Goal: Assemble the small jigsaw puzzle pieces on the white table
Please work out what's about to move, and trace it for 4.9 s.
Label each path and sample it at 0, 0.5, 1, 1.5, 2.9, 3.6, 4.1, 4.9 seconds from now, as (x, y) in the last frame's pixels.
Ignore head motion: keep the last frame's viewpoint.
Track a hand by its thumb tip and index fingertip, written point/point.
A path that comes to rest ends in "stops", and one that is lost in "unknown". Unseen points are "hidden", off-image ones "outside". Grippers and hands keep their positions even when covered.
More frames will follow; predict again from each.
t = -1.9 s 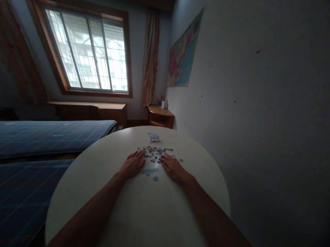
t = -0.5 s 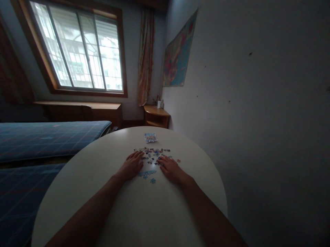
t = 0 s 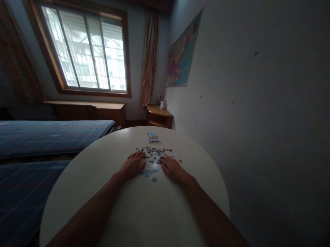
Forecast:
blue jigsaw edge piece: hidden hidden hidden (144, 162) (153, 162) (159, 163) (158, 169) (159, 171)
left hand: (144, 163)/(146, 155) (140, 159)/(143, 155) (143, 160)/(144, 162) (142, 164)/(145, 162) (153, 165)/(151, 158) (151, 169)/(154, 166) (153, 172)/(157, 174) (154, 173)/(156, 174)
right hand: (162, 167)/(159, 160) (162, 167)/(159, 160) (163, 168)/(159, 161) (162, 168)/(160, 160) (154, 164)/(150, 162) (160, 164)/(158, 162) (161, 171)/(157, 168) (161, 176)/(160, 173)

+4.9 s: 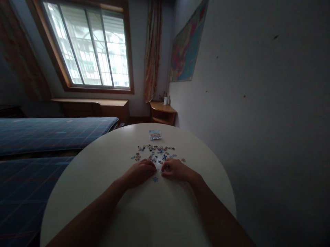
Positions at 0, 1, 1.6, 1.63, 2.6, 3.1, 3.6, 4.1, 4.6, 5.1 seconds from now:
left hand: (155, 173)/(158, 174) (155, 172)/(158, 174) (155, 172)/(158, 173) (155, 172)/(158, 173) (135, 159)/(136, 154) (132, 157)/(134, 154) (132, 155)/(133, 155) (140, 159)/(142, 158) (148, 163)/(152, 161) (146, 161)/(149, 162)
right hand: (163, 175)/(162, 172) (161, 170)/(161, 168) (164, 165)/(163, 166) (164, 166)/(163, 165) (163, 167)/(161, 164) (163, 167)/(161, 164) (163, 167)/(161, 161) (152, 170)/(150, 162) (160, 167)/(159, 161) (174, 163)/(172, 154)

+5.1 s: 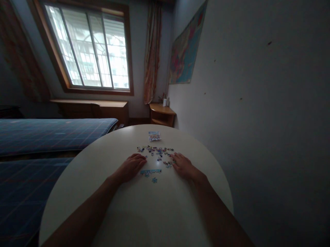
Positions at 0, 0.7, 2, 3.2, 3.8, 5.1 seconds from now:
small blue jigsaw piece: hidden (170, 163) (152, 172) stops
left hand: (145, 161)/(148, 163) (146, 173)/(147, 169) (147, 174)/(150, 170) (147, 172)/(150, 171) (150, 172)/(150, 163) (147, 172)/(149, 166)
right hand: (173, 164)/(171, 155) (171, 168)/(169, 167) (155, 172)/(152, 172) (155, 173)/(152, 172) (158, 170)/(154, 168) (154, 182)/(154, 179)

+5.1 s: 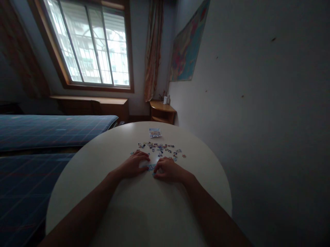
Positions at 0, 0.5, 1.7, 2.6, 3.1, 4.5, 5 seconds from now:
left hand: (148, 168)/(150, 162) (148, 168)/(150, 162) (149, 168)/(152, 166) (149, 168)/(152, 166) (144, 160)/(147, 160) stops
right hand: (155, 177)/(155, 174) (154, 176)/(155, 173) (155, 173)/(155, 171) (157, 174)/(154, 169) (166, 162)/(163, 159) (178, 155)/(177, 155) (177, 154)/(178, 152)

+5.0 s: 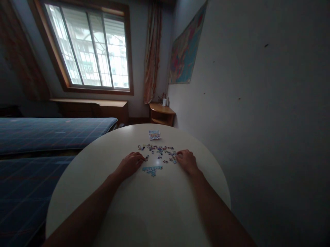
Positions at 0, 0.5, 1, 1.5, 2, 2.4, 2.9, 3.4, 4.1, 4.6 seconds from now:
blue patterned jigsaw piece: hidden hidden hidden (174, 162) (174, 161) (171, 158) (158, 169) (156, 171) (156, 172) (157, 173)
left hand: (142, 160)/(145, 161) (143, 161)/(146, 160) (143, 161)/(146, 160) (143, 162)/(147, 160) (143, 162)/(147, 160) (143, 162)/(147, 160) (150, 170)/(155, 164) (150, 174)/(155, 167) (150, 173)/(155, 167) (151, 169)/(155, 162)
right hand: (176, 156)/(177, 154) (177, 157)/(177, 155) (177, 157)/(178, 156) (179, 157)/(178, 156) (177, 159)/(176, 158) (173, 160)/(171, 157) (161, 169)/(158, 169) (159, 172)/(156, 173) (158, 174)/(155, 174) (158, 163)/(156, 158)

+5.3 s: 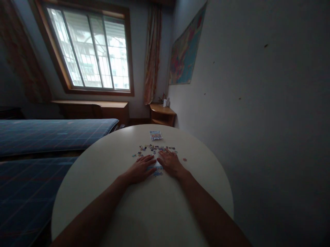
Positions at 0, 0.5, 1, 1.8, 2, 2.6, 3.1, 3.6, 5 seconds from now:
small blue jigsaw piece: hidden hidden hidden hidden hidden (141, 159) (142, 160) (150, 168) (153, 169)
left hand: (156, 170)/(158, 161) (155, 169)/(157, 161) (154, 164)/(157, 162) (149, 160)/(151, 158) (146, 161)/(149, 159) (141, 161)/(141, 162) (141, 161)/(143, 162) (150, 168)/(150, 170) (151, 169)/(153, 171)
right hand: (157, 158)/(158, 152) (157, 162)/(155, 158) (160, 162)/(158, 158) (159, 164)/(157, 162) (160, 164)/(157, 163) (160, 172)/(158, 163) (159, 172)/(158, 163) (159, 170)/(158, 164) (158, 173)/(156, 167)

